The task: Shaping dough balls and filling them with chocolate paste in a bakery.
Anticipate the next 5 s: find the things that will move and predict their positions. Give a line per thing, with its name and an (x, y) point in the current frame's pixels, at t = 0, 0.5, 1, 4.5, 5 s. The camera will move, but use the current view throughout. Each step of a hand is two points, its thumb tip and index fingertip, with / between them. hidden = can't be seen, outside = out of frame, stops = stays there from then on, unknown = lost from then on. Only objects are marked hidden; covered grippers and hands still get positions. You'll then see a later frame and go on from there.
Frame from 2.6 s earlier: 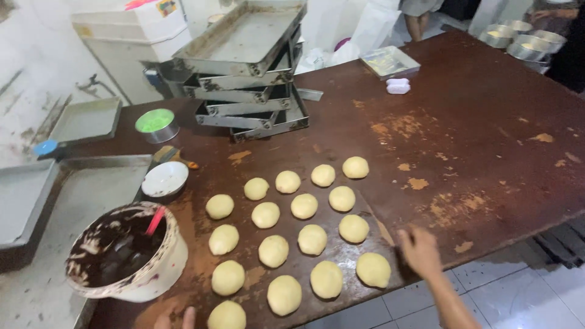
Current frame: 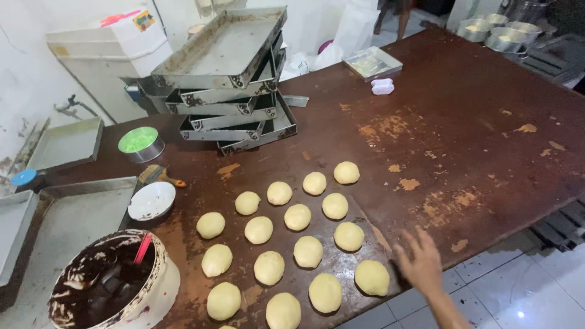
right hand: (395, 251)/(403, 233) (412, 242)/(425, 230) (417, 246)/(427, 233) (434, 257)/(443, 246) (421, 254)/(429, 242)

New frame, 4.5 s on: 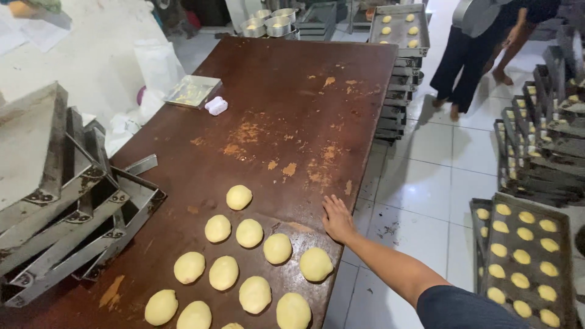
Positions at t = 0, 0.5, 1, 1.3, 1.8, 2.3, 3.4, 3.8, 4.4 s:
right hand: (325, 216)/(325, 203) (317, 222)/(315, 209) (316, 220)/(315, 208) (317, 218)/(316, 205) (318, 219)/(317, 208) (316, 223)/(315, 210) (321, 217)/(320, 207) stops

